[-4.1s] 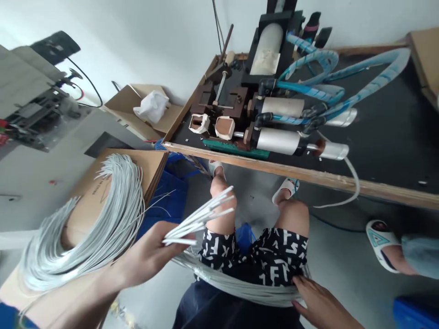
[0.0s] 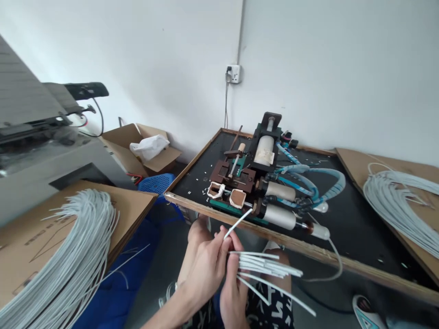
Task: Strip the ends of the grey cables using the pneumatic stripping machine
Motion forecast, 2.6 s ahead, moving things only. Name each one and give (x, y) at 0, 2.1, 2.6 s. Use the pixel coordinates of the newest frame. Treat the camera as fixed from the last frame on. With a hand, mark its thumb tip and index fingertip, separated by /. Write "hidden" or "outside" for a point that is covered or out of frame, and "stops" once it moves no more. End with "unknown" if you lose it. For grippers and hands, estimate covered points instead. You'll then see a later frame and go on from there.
right hand: (231, 254)/(231, 234) (210, 232)/(206, 227) unknown

